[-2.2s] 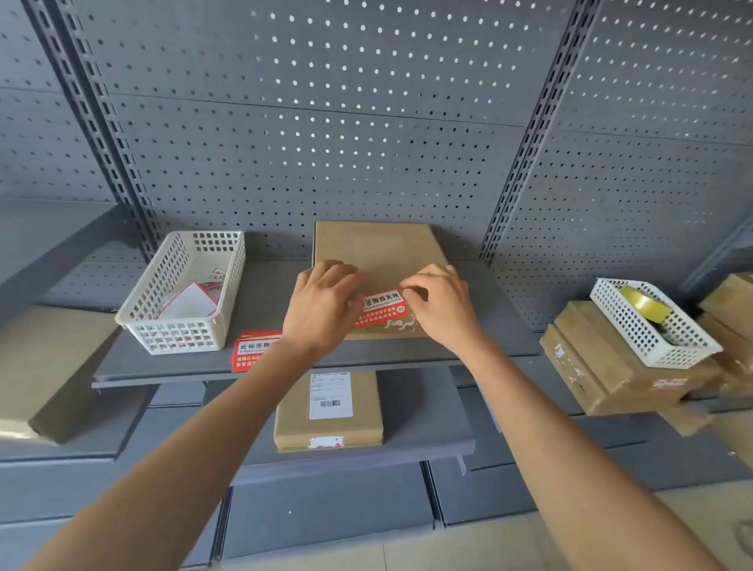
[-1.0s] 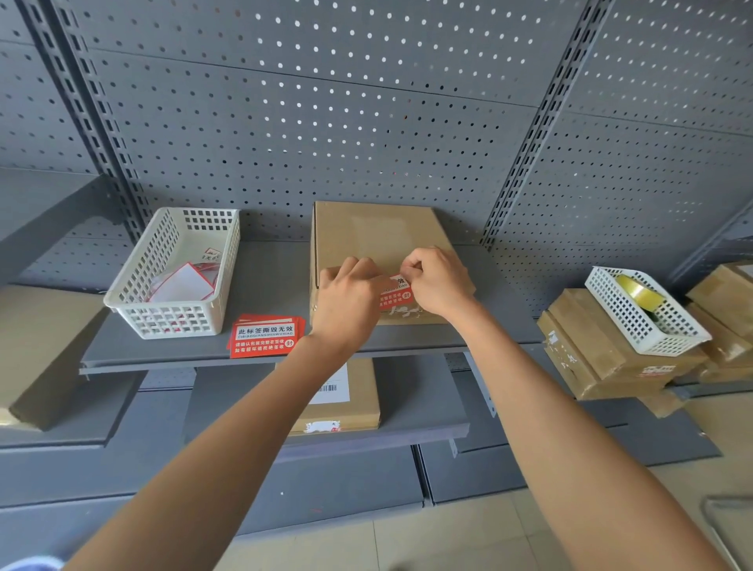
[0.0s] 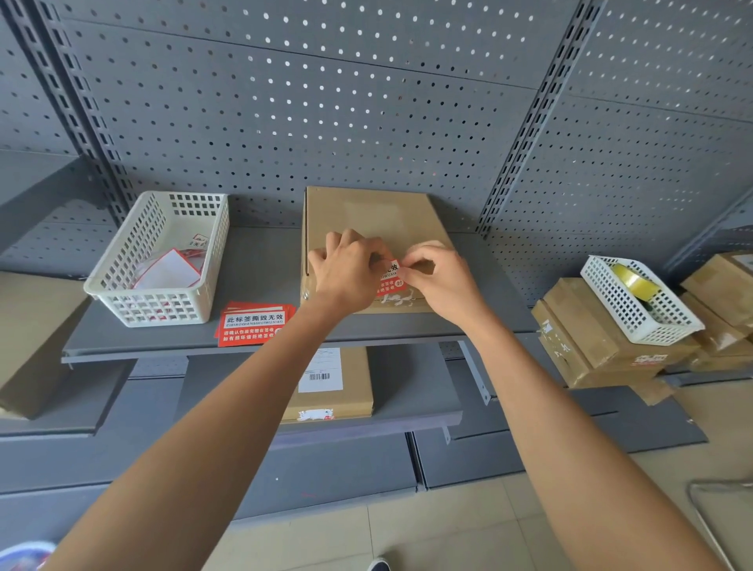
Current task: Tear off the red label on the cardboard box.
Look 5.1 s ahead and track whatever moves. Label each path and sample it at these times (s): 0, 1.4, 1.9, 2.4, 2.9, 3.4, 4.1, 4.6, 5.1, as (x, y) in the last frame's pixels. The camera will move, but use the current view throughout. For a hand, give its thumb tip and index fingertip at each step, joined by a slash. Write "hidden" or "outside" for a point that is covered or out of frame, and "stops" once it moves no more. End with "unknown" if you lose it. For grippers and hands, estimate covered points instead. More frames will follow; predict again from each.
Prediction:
red and white label: (391, 280) (386, 281) (384, 282) (384, 283) (374, 284) (372, 282) (370, 289) (372, 287) (374, 285)
left hand: (384, 256)/(390, 260) (379, 262)/(386, 245) (373, 263)/(376, 263) (375, 268)/(374, 254) (345, 274)/(346, 269) (342, 277)/(348, 277) (351, 289)/(345, 281) (350, 287)/(349, 284) (363, 283)/(358, 277)
right hand: (398, 274)/(400, 271) (394, 275)/(397, 277) (395, 273)/(400, 273) (385, 270)/(385, 269) (384, 270)/(386, 268) (359, 282)/(359, 264) (362, 281)/(360, 274) (379, 284)/(381, 259) (384, 280)/(383, 278)

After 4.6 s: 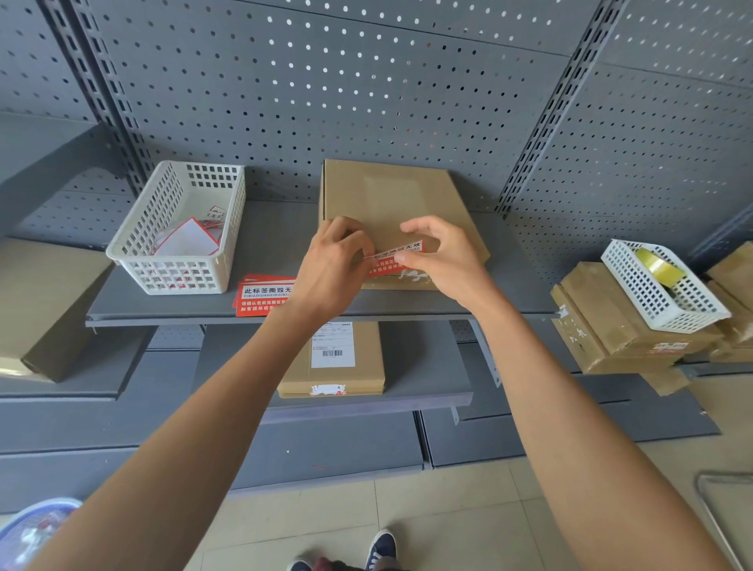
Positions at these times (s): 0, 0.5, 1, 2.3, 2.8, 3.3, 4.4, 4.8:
red and white label: (389, 261) (392, 259) (389, 261) (384, 265) (390, 264) (389, 268) (394, 278) (391, 254)
left hand: (367, 261)/(366, 258) (381, 257)/(375, 251) (369, 263)/(364, 259) (368, 271)/(359, 269) (366, 271)/(359, 270) (365, 279)/(360, 277) (367, 282)/(363, 280) (363, 250)/(360, 256)
right hand: (397, 258)/(399, 233) (402, 254)/(401, 252) (402, 255)/(404, 252) (389, 260)/(386, 256) (411, 265)/(411, 262) (407, 268)/(409, 265) (409, 277)/(414, 275) (416, 250)/(411, 238)

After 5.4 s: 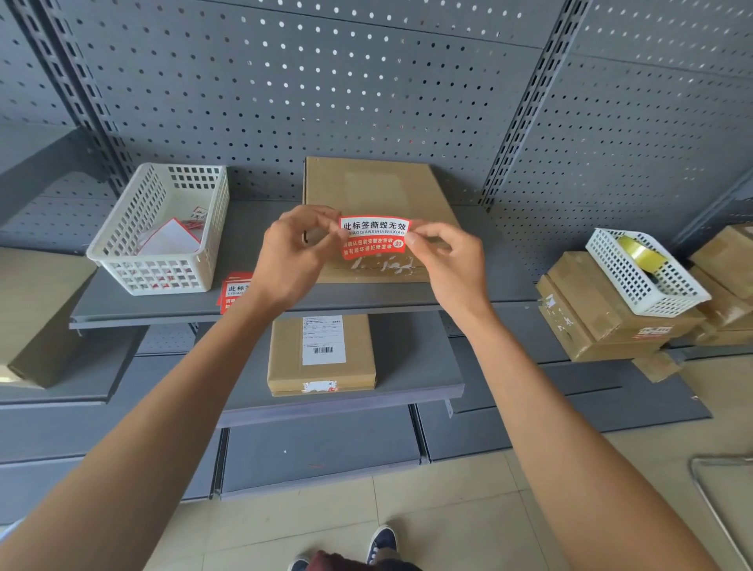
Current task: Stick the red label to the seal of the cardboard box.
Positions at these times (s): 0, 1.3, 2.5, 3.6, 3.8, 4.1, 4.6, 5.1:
red and white label: (374, 237) (393, 273) (408, 180) (408, 180) (410, 180) (408, 181) (406, 167) (406, 162)
large flat cardboard box: (376, 212) (387, 213) (405, 173) (404, 175) (404, 175) (404, 176) (403, 166) (402, 162)
left hand: (345, 230)/(342, 240) (370, 279)/(374, 277) (388, 163)/(391, 183) (386, 161)/(385, 182) (388, 162)/(385, 183) (384, 169)/(375, 178) (374, 161)/(369, 161) (402, 128)/(373, 159)
right hand: (408, 238)/(406, 239) (416, 269)/(411, 269) (434, 178)/(435, 185) (433, 176)/(440, 190) (435, 172)/(442, 189) (439, 171)/(454, 163) (442, 156)/(450, 125) (406, 135)/(442, 128)

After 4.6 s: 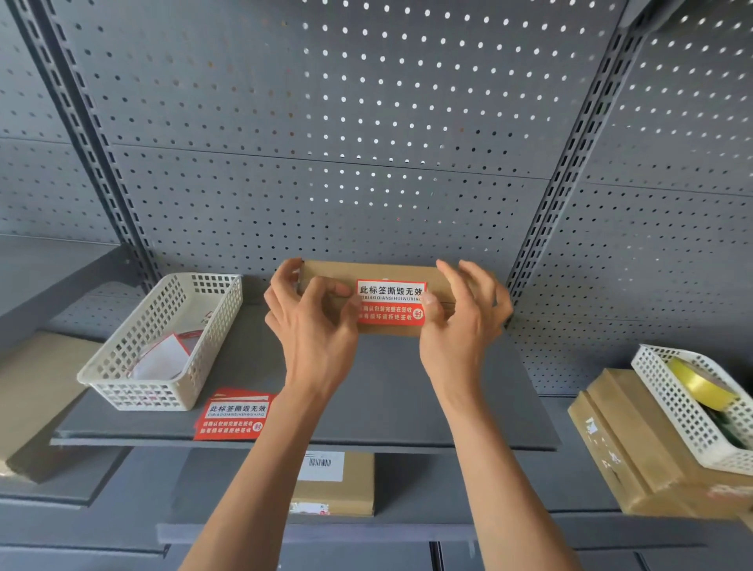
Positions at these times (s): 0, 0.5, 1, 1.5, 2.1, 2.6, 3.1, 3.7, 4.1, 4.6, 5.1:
left hand: (356, 298)/(349, 300) (382, 272)/(352, 300) (375, 271)/(351, 298) (359, 275)/(341, 292) (386, 283)/(341, 285) (361, 287)/(340, 286) (383, 302)/(339, 283) (369, 303)/(341, 286) (381, 318)/(343, 284) (361, 316)/(344, 284) (376, 321)/(343, 283)
right hand: (431, 292)/(439, 263) (389, 275)/(430, 265) (397, 273)/(430, 268) (425, 279)/(433, 272) (398, 279)/(432, 267) (430, 282)/(435, 266) (397, 290)/(434, 264) (424, 292)/(439, 265) (406, 309)/(438, 264) (427, 310)/(441, 266) (408, 317)/(437, 264)

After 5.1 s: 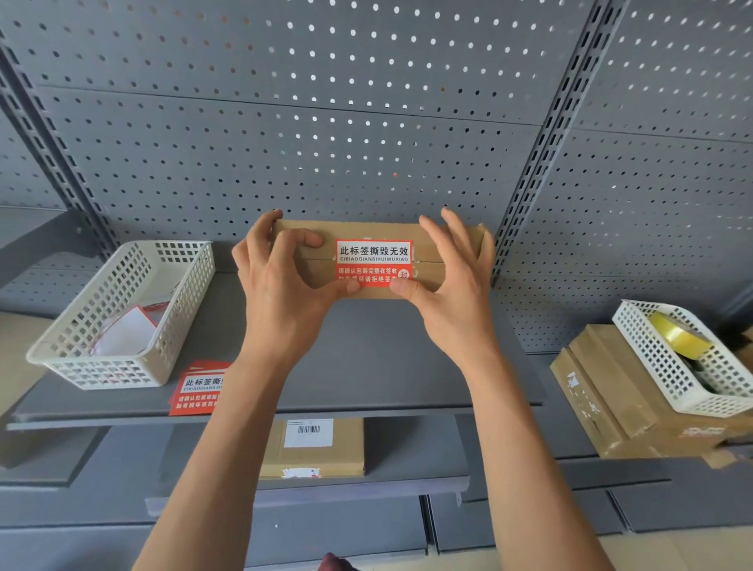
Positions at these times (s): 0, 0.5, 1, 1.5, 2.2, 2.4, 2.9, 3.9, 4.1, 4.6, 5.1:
left hand: (359, 283)/(321, 242) (344, 255)/(321, 248) (333, 231)/(315, 252) (346, 255)/(316, 246) (373, 289)/(319, 246) (373, 288)/(316, 248) (342, 270)/(316, 248) (349, 254)/(309, 248) (340, 256)/(312, 251) (367, 239)/(313, 255) (335, 245)/(310, 257)
right hand: (393, 277)/(423, 219) (415, 248)/(424, 224) (419, 233)/(421, 226) (404, 248)/(422, 224) (389, 287)/(418, 219) (382, 284)/(416, 216) (403, 276)/(418, 219) (399, 254)/(414, 216) (407, 255)/(414, 217) (386, 242)/(410, 232) (417, 245)/(410, 228)

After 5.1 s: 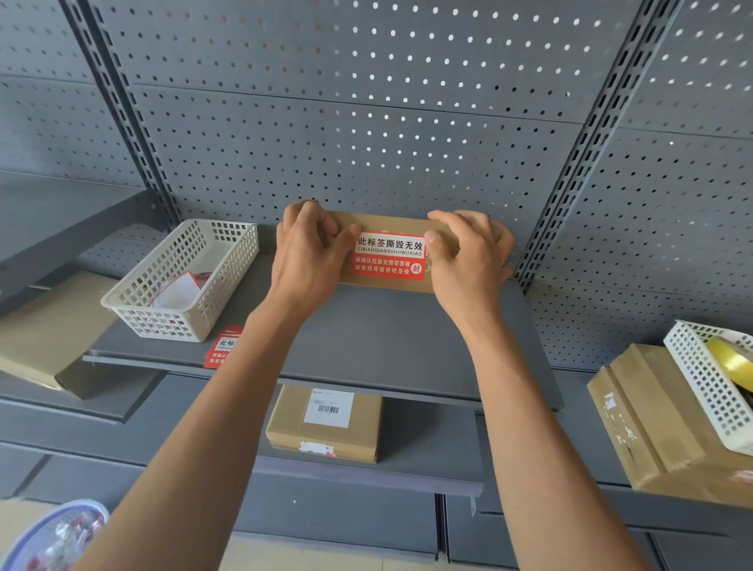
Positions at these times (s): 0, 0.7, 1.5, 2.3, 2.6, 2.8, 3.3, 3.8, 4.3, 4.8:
red and white label: (389, 255) (389, 262) (389, 260) (388, 260) (387, 260) (388, 260) (390, 260) (388, 263) (389, 265) (387, 282)
large flat cardboard box: (394, 252) (395, 258) (395, 256) (394, 256) (393, 256) (392, 255) (393, 257) (393, 258) (393, 260) (393, 271)
left hand: (355, 227)/(332, 237) (359, 281)/(332, 237) (357, 275)/(334, 241) (375, 248)/(334, 239) (369, 225)/(331, 241) (360, 228)/(332, 242) (363, 270)/(334, 239) (376, 288)/(332, 241) (355, 284)/(332, 244) (334, 293)/(331, 261)
right hand: (433, 233)/(429, 217) (419, 288)/(433, 217) (415, 276)/(430, 216) (415, 251)/(426, 218) (406, 235)/(425, 222) (418, 234)/(424, 222) (412, 269)/(428, 217) (390, 283)/(427, 218) (418, 283)/(427, 223) (440, 297)/(427, 238)

